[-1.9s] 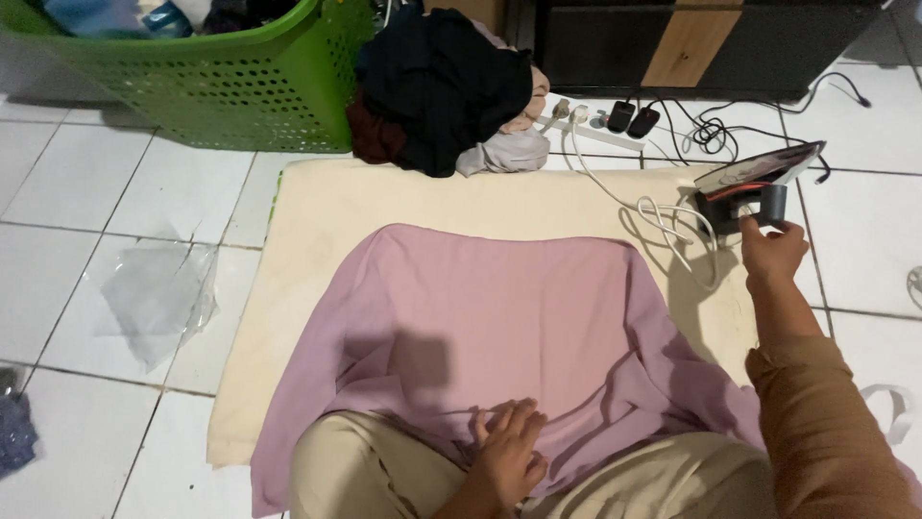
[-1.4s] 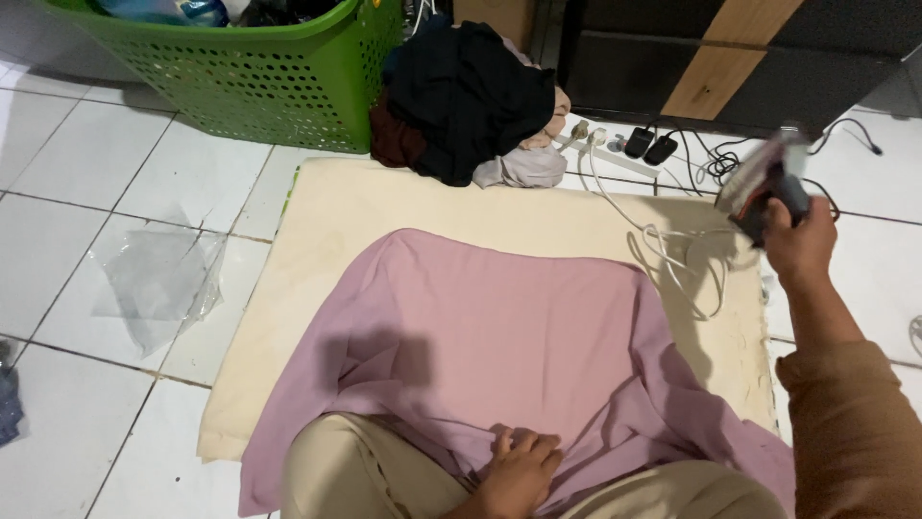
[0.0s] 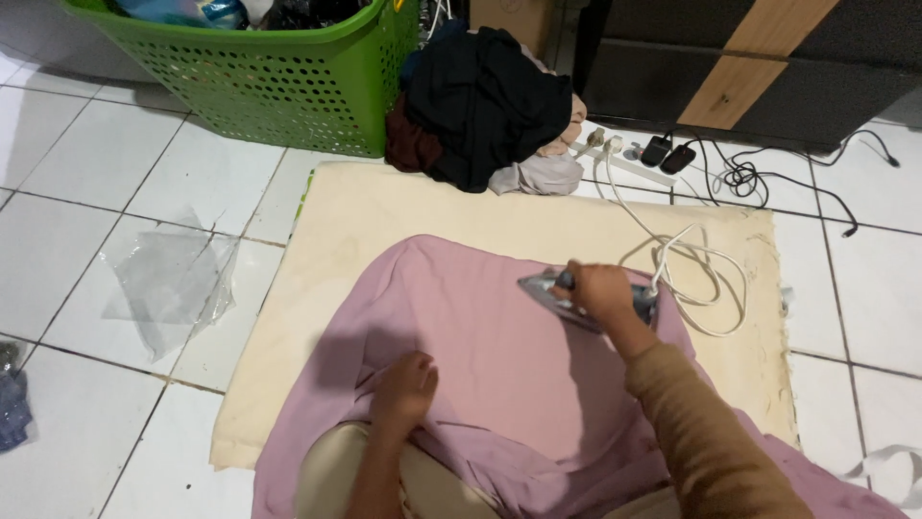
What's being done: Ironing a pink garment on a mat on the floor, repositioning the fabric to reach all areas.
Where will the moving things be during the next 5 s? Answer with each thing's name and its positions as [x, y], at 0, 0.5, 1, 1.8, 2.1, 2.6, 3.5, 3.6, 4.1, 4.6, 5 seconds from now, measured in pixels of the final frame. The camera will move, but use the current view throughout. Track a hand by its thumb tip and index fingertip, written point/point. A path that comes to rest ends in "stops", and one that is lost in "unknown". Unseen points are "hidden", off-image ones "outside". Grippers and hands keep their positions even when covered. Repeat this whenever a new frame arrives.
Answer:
clothes iron: [588, 297] [556, 359] [545, 283] [514, 262] [460, 317] [492, 274] [582, 300] [568, 328] [561, 313] [528, 346] [515, 303]
left hand: [431, 372]/[429, 367] [413, 357]/[414, 349] [412, 358]/[419, 343] [400, 355]/[386, 337] [393, 347]/[381, 335] [396, 352]/[386, 336] [405, 358]/[385, 329] [404, 361]/[385, 327] [399, 361]/[388, 325] stops
right hand: [554, 292]/[580, 281] [525, 366]/[539, 345] [515, 281]/[533, 269] [484, 262]/[498, 246] [433, 326]/[444, 305] [460, 268]/[477, 256] [549, 292]/[572, 285] [536, 323]/[557, 312] [538, 309]/[545, 289] [502, 352]/[513, 332] [485, 305]/[500, 287]

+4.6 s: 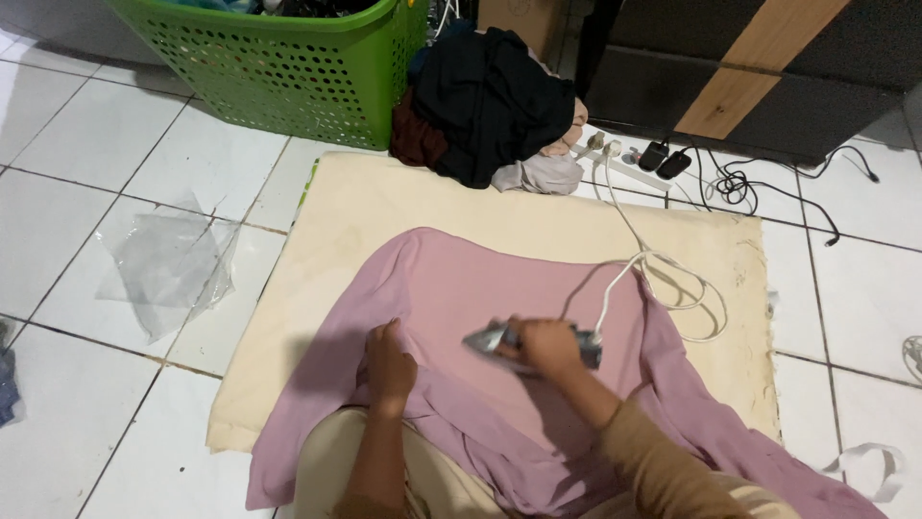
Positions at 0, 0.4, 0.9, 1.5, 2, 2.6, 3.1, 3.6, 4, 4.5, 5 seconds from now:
clothes iron: [534, 346] [522, 303] [527, 337] [602, 277] [669, 265] [752, 273] [776, 271] [778, 288] [767, 302] [776, 307] [776, 307]
left hand: [402, 355]/[397, 321] [402, 353]/[400, 319] [401, 354]/[402, 320] [403, 352]/[400, 322] [401, 353]/[400, 323] [400, 353]/[401, 323] [404, 348]/[400, 325] [402, 352]/[403, 324] [406, 349]/[401, 320] [415, 302]/[402, 271] [390, 246]/[384, 243]
right hand: [509, 350]/[520, 331] [493, 304]/[509, 288] [495, 335]/[517, 320] [569, 266]/[594, 263] [700, 230]/[688, 249] [789, 258]/[781, 277] [831, 270]/[814, 276] [825, 283]/[809, 292] [801, 310]/[783, 318] [782, 323]/[803, 321] [653, 293]/[659, 298]

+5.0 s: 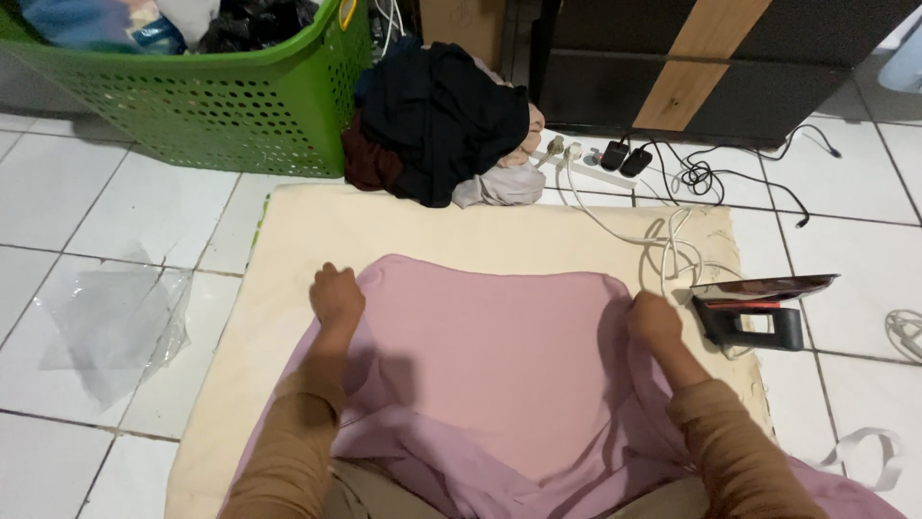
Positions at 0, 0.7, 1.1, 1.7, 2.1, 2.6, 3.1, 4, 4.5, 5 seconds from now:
pink garment: [493, 382] [510, 343] [513, 354] [511, 362] [504, 364] [504, 364] [496, 367] [496, 367] [493, 365] [484, 365]
clothes iron: [758, 311] [758, 311] [758, 311] [758, 311] [758, 311] [787, 302] [598, 269] [539, 364] [479, 369] [479, 311]
left hand: [354, 286]/[347, 284] [430, 339]/[426, 316] [362, 380]/[346, 341] [316, 375]/[316, 380] [356, 338]/[329, 336] [336, 337]/[330, 343] [463, 475]/[475, 447] [390, 389]/[380, 377] [357, 384]/[346, 374] [339, 389]/[343, 381]
right hand: [634, 305]/[640, 308] [587, 349]/[580, 346] [605, 489]/[595, 479] [615, 505]/[606, 505] [747, 355]/[805, 346] [803, 321]/[816, 320] [612, 294]/[613, 294] [522, 367]/[532, 359] [458, 379]/[469, 364] [451, 313]/[467, 296]

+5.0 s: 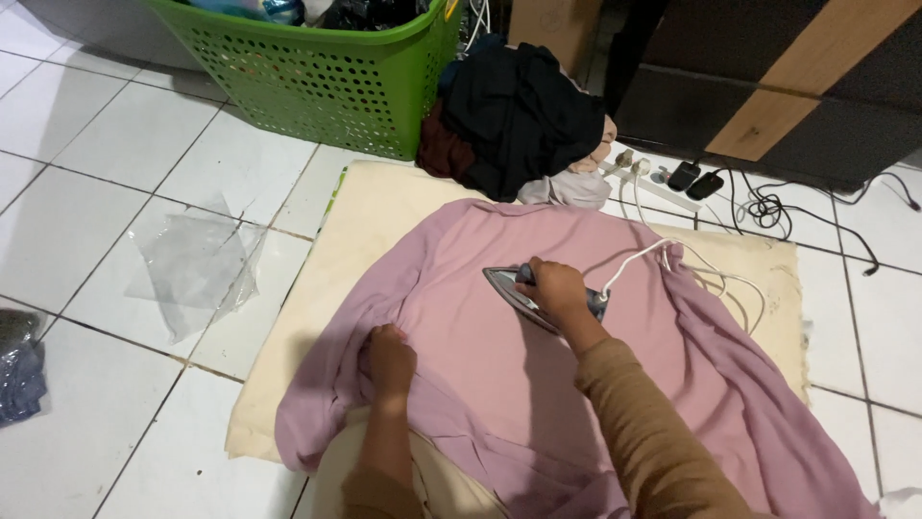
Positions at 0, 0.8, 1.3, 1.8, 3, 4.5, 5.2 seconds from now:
clothes iron: [545, 296] [634, 322] [604, 402] [529, 337] [644, 333] [629, 355] [547, 335]
right hand: [518, 293]/[534, 280] [611, 318]/[628, 306] [575, 416]/[592, 396] [508, 334]/[518, 320] [611, 325]/[634, 316] [601, 349]/[622, 337] [526, 336]/[538, 319]

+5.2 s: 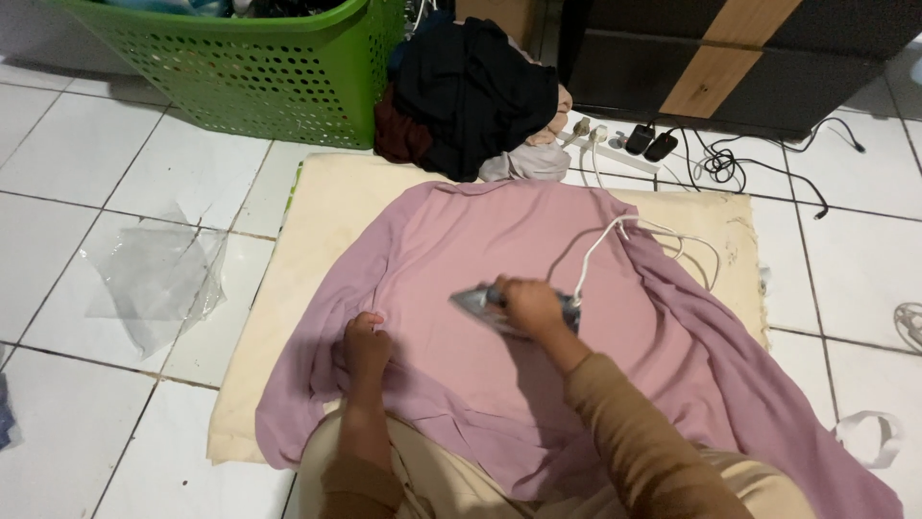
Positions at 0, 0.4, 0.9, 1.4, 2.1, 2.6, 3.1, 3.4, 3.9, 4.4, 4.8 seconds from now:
pink garment: [516, 329] [512, 328] [511, 329] [511, 329] [516, 324] [519, 320] [525, 323] [537, 307] [538, 283] [538, 298] [534, 304]
clothes iron: [516, 308] [584, 327] [597, 309] [632, 300] [785, 246] stops
left hand: [378, 336]/[381, 325] [380, 333]/[383, 323] [378, 331]/[382, 321] [377, 332]/[382, 322] [376, 333]/[382, 320] [403, 313]/[392, 295] [388, 294]/[390, 295] [398, 216]/[394, 207] [446, 321]/[440, 282] [384, 370]/[385, 370] [392, 367]/[387, 368]
right hand: [495, 312]/[506, 293] [555, 325]/[573, 313] [569, 307]/[588, 292] [629, 272]/[641, 283] [816, 243]/[805, 256] [768, 268]/[811, 263] [657, 328]/[652, 320] [684, 238]/[688, 238] [596, 344]/[598, 319] [629, 423]/[628, 417] [749, 307]/[782, 316]

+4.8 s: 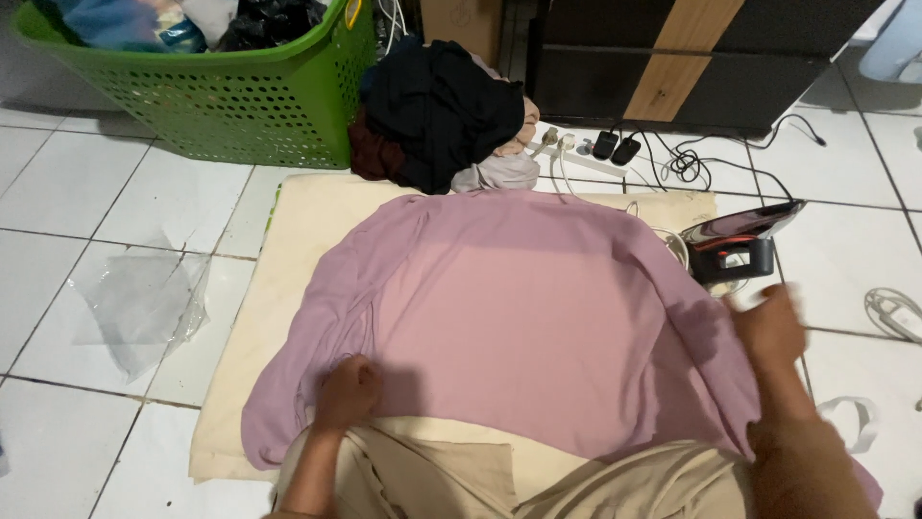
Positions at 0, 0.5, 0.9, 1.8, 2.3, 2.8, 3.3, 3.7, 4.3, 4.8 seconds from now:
clothes iron: [736, 242] [747, 234] [715, 157] [523, 340] [551, 325] [514, 396] [515, 288] [464, 377] [438, 375] [472, 392]
left hand: [374, 383]/[370, 384] [361, 362]/[344, 363] [362, 362]/[342, 360] [347, 369]/[341, 369] [345, 368]/[340, 367] [342, 363]/[339, 365] [374, 363]/[380, 339] [366, 357]/[358, 335] [357, 369]/[356, 335] [361, 374]/[362, 335]
right hand: [724, 306]/[758, 313] [754, 254]/[766, 242] [722, 205]/[728, 182] [505, 340]/[516, 324] [529, 323]/[545, 308] [491, 405]/[501, 382] [486, 286]/[507, 274] [456, 390]/[461, 376] [420, 386]/[427, 366] [452, 396]/[465, 377]

